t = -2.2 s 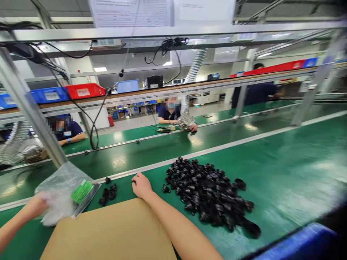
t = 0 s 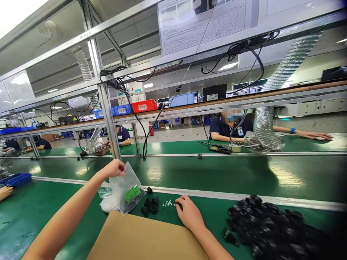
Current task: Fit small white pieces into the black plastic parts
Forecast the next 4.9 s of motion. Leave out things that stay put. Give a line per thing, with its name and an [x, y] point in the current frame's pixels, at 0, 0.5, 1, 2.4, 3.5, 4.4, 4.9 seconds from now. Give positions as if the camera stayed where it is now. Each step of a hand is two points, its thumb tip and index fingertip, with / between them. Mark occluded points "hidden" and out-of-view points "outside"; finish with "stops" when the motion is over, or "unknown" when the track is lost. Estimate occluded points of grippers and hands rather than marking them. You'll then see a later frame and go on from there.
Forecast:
clear plastic bag with green label: [123, 190] hidden hidden [115, 192] [115, 192] hidden hidden
right hand: [178, 204]/[175, 204] [178, 204]/[175, 204] [179, 205]/[175, 203] [188, 210]/[186, 210] [190, 196]/[189, 200] [169, 194]/[174, 196] [177, 193]/[180, 192]

